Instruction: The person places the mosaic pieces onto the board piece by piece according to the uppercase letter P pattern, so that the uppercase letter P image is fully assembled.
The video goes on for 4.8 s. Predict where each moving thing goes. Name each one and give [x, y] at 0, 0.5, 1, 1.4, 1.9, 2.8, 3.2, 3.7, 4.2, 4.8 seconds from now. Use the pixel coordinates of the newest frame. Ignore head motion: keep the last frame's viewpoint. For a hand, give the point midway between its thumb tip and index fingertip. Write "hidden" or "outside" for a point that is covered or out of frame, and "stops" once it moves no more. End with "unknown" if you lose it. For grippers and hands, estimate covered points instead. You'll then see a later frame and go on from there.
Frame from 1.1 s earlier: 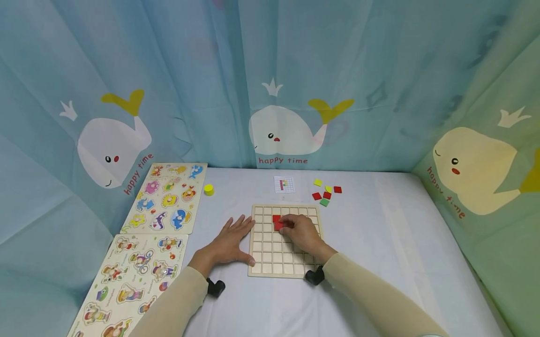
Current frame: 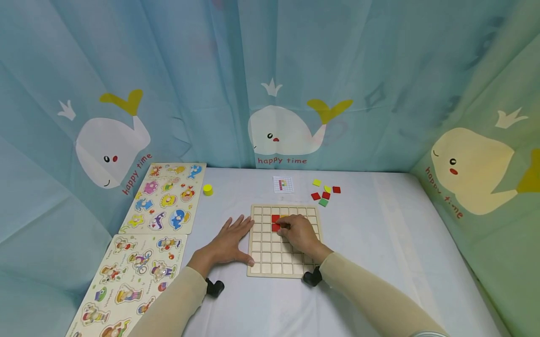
red square mosaic tile: [336, 189] [336, 189] [336, 189] [336, 189] [336, 189] [336, 190] [335, 195] [335, 196] [335, 195] [327, 198]
right hand: [288, 228] [288, 227] [295, 215] [317, 198] [342, 186] [348, 190] [347, 194] [347, 196] [347, 194] [337, 198]

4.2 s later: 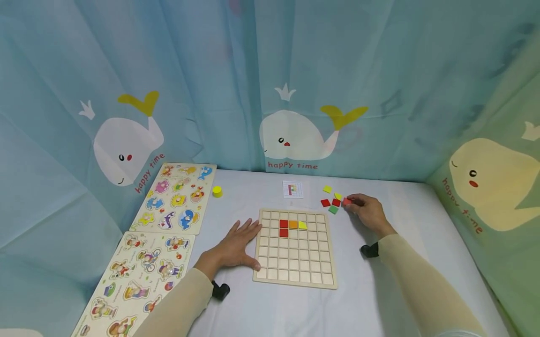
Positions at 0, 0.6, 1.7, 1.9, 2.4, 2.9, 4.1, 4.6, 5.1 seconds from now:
red square mosaic tile: [346, 202] [337, 205] [300, 226] [294, 230] [286, 238] [284, 241] stops
right hand: [358, 201] [348, 205] [312, 228] [306, 232] [295, 240] [294, 243] [294, 243] [296, 240] [324, 215]

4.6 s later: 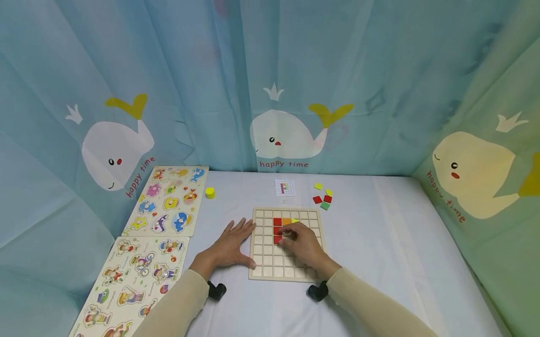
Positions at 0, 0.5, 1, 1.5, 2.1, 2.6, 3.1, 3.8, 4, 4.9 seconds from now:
right hand: [290, 237] [316, 211] [341, 197] [341, 198] [347, 201] [350, 203] [350, 204] [351, 201] [348, 201] [334, 208]

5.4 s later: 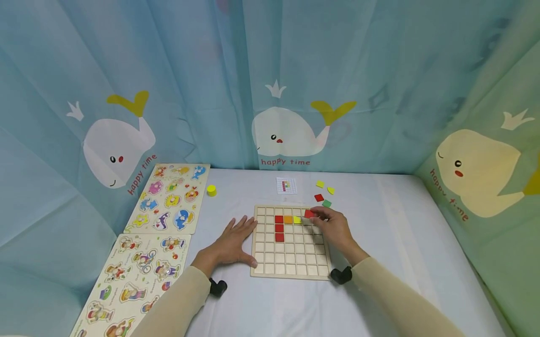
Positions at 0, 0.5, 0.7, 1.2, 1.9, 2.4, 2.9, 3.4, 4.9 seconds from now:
red square mosaic tile: [310, 213] [294, 226] [290, 231] [287, 236] [288, 236] [288, 236] [284, 242] [280, 247] [280, 248]
right hand: [321, 215] [306, 228] [302, 233] [299, 238] [300, 238] [299, 237] [294, 244] [291, 247] [308, 222]

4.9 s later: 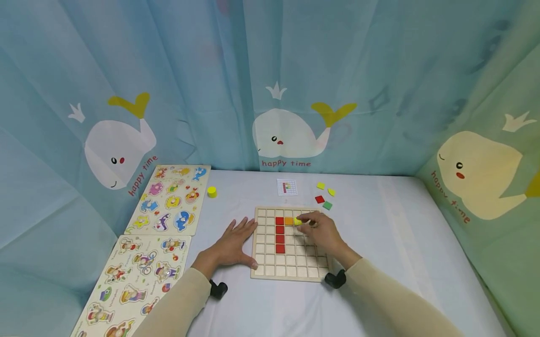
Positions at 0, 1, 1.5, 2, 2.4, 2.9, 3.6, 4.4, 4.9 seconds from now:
red square mosaic tile: [320, 199] [319, 200] [319, 199] [320, 198] [322, 195] [323, 196] [316, 199] [305, 210] [296, 224]
right hand: [308, 223] [331, 198] [331, 199] [332, 198] [334, 195] [335, 196] [327, 200] [316, 211] [309, 226]

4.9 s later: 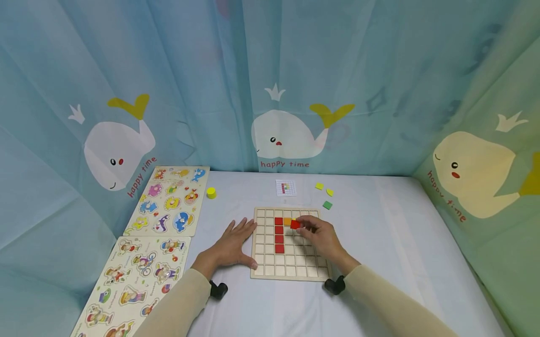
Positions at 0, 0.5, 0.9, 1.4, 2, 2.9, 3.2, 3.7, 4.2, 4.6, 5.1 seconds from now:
red square mosaic tile: [295, 224] [287, 243] [282, 251] [280, 259] stops
right hand: [307, 226] [298, 245] [293, 254] [291, 259] [291, 260] [296, 251] [302, 237] [332, 207] [344, 201] [341, 204] [340, 206]

